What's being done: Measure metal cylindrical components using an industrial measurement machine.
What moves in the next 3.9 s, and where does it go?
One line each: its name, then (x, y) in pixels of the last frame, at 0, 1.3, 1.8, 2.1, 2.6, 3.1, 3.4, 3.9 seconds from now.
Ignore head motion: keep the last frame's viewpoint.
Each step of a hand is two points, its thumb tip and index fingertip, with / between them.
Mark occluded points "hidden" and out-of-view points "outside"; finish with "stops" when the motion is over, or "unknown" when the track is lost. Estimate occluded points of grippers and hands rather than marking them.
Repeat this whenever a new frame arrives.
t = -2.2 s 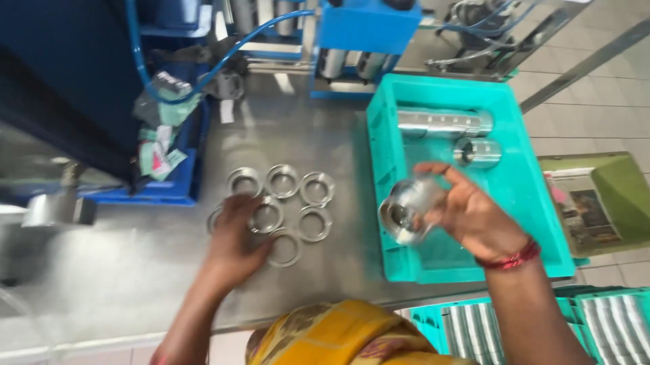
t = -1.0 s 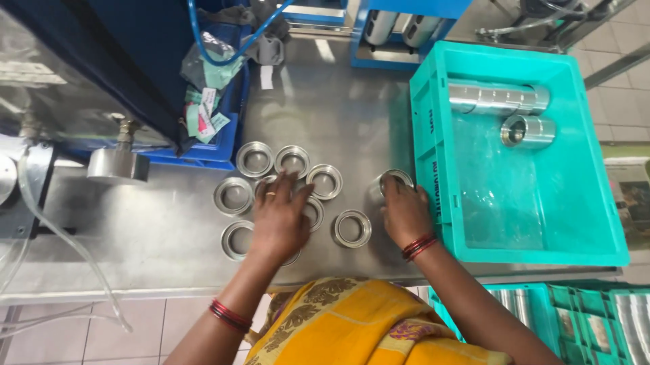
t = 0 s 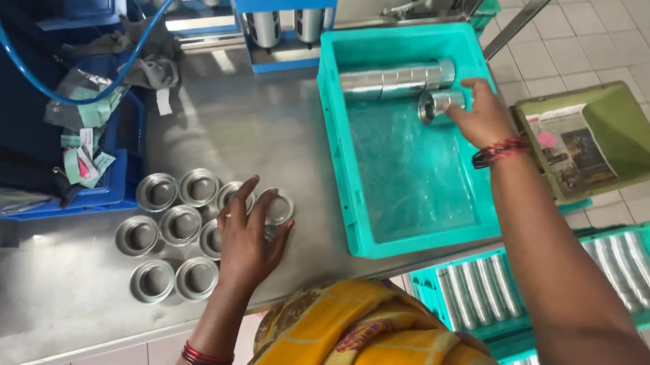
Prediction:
steel cylindrical ring: (432, 106) (423, 139) (363, 149) (318, 157) (221, 173) (92, 244) (96, 251) (100, 255)
steel cylindrical ring: (453, 104) hidden hidden hidden (224, 178) (226, 129) (230, 154) (230, 154)
left hand: (289, 224)/(272, 192) (255, 223)/(235, 200) (197, 245)/(166, 217) (223, 242)/(196, 214) (200, 203)/(221, 195) (103, 260)/(75, 254) (101, 269)/(87, 260) (160, 249)/(155, 237)
right hand: (445, 108)/(466, 83) (421, 143)/(427, 120) unknown

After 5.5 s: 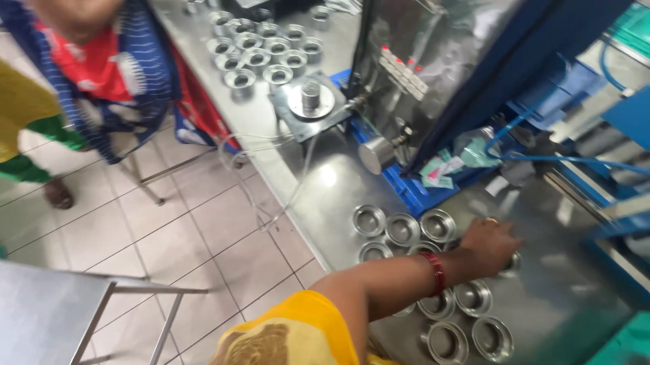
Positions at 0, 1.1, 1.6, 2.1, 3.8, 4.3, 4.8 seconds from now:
steel cylindrical ring: (465, 251) (465, 251) hidden hidden (418, 262) hidden hidden
steel cylindrical ring: (506, 262) (483, 252) stops
steel cylindrical ring: hidden (542, 331) (542, 331) (542, 331) (497, 318) hidden hidden
steel cylindrical ring: hidden hidden outside (489, 357) (459, 325) hidden hidden
left hand: (499, 265)/(516, 246) (504, 311)/(504, 288) (476, 287)/(492, 263) (464, 284)/(496, 259) (405, 289)/(421, 256) (342, 259)/(362, 227) (283, 188)/(298, 181)
right hand: (601, 357)/(602, 322) outside/(649, 350) outside (479, 362)/(511, 339) (442, 340)/(464, 317) unknown

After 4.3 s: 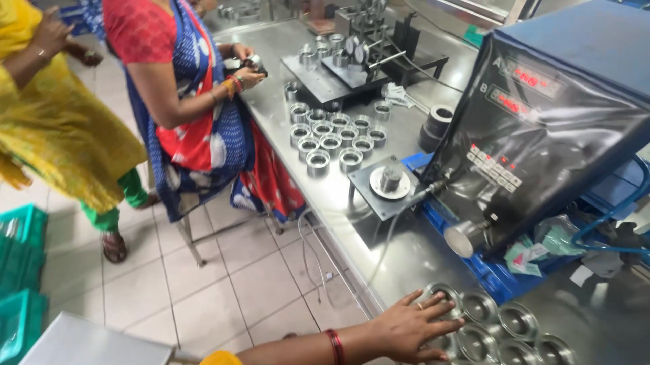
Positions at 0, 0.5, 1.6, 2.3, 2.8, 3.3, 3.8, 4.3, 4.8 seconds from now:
steel cylindrical ring: (447, 343) (447, 343) (419, 288) (463, 249) (470, 252) (475, 247) (404, 201) (395, 153) (391, 149)
left hand: (446, 358)/(462, 321) (387, 276)/(405, 271) (364, 212)/(373, 212) (338, 180)/(343, 178) (340, 165)/(345, 165) (342, 165)/(348, 165) (337, 165)/(346, 161) (335, 157)/(344, 152) (381, 168)/(407, 136)

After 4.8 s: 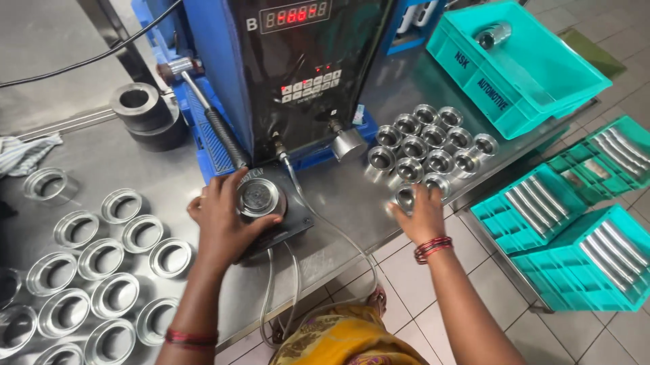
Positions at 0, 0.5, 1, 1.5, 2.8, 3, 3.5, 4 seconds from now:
steel cylindrical ring: (258, 197) (252, 196) (252, 196) (252, 196) (203, 277) (209, 285) (190, 281) (190, 281)
steel cylindrical ring: (406, 199) (368, 190) (358, 149) (345, 147) (255, 196) stops
steel cylindrical ring: (381, 158) (381, 158) (381, 158) (381, 158) (381, 158) (381, 158) (368, 197) (359, 155)
left hand: (278, 217)/(237, 169) (203, 229)/(196, 212) (195, 242)/(187, 225) (224, 223)/(210, 206) (234, 282)/(188, 254) (234, 293)/(200, 266) (224, 236)/(220, 226) (212, 249)/(214, 238)
right hand: (390, 206)/(415, 186) (360, 198)/(371, 176) (340, 159)/(377, 141) (330, 167)/(362, 130) (249, 217)/(247, 171) (317, 182)/(322, 164) (357, 207)/(374, 179) (339, 163)/(373, 143)

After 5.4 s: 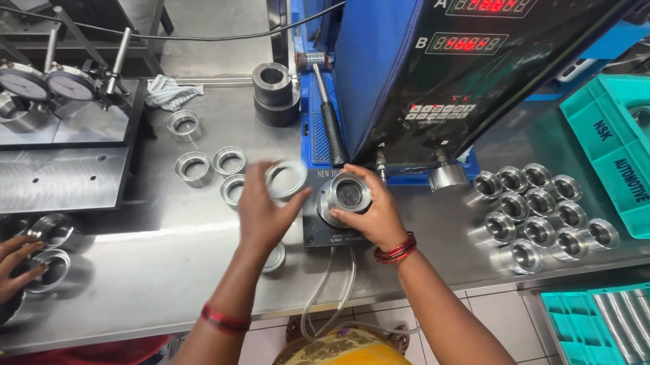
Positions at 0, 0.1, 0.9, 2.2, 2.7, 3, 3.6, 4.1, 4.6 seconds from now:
steel cylindrical ring: (270, 257) (270, 257) (191, 232) (181, 236) stops
steel cylindrical ring: (285, 179) (270, 199) hidden (206, 273) stops
steel cylindrical ring: (348, 193) (345, 197) (335, 201) (353, 199) (303, 170) (272, 217) (270, 210) stops
steel cylindrical ring: (500, 227) (500, 227) (464, 244) (454, 203) (350, 201) (338, 193) (345, 194) stops
left hand: (308, 190)/(277, 164) (290, 212)/(265, 198) (214, 231)/(176, 223) (364, 227)/(344, 170) (321, 194)/(287, 146) (282, 235)/(255, 199) (306, 204)/(302, 190) (305, 204)/(302, 188) (334, 183)/(327, 178)
right hand: (333, 214)/(347, 168) (330, 217)/(342, 173) (444, 254)/(474, 237) (463, 202)/(454, 203) (336, 222)/(351, 174) (322, 213)/(337, 170) (324, 211)/(341, 165) (324, 215)/(336, 171) (349, 192)/(349, 187)

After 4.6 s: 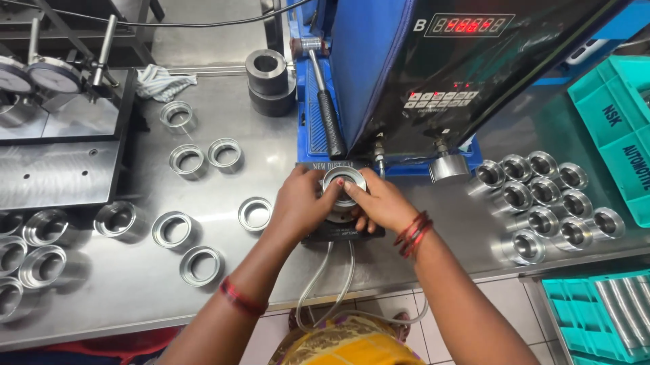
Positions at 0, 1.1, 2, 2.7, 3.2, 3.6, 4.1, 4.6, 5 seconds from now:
steel cylindrical ring: (343, 187) (343, 191) (349, 196) (349, 196) (346, 199) (348, 195) (294, 165) (256, 211) (247, 197)
steel cylindrical ring: (527, 246) (527, 246) (485, 250) (465, 182) (451, 187) (456, 198) (352, 191) (341, 195) (341, 195)
steel cylindrical ring: (490, 173) (490, 173) (490, 173) (490, 173) (490, 173) (490, 173) (490, 173) (490, 173) (477, 226)
left hand: (331, 177)/(324, 172) (291, 205)/(286, 184) (282, 217)/(285, 195) (263, 224)/(262, 207) (367, 222)/(336, 168) (353, 222)/(338, 158) (319, 185)/(286, 132) (272, 221)/(264, 192) (291, 198)/(288, 177)
right hand: (347, 186)/(348, 180) (330, 213)/(336, 168) (461, 257)/(502, 230) (453, 180)/(483, 178) (483, 188)/(446, 194) (460, 198)/(454, 197) (333, 215)/(350, 167) (464, 203)/(469, 187) (457, 233)/(493, 216)

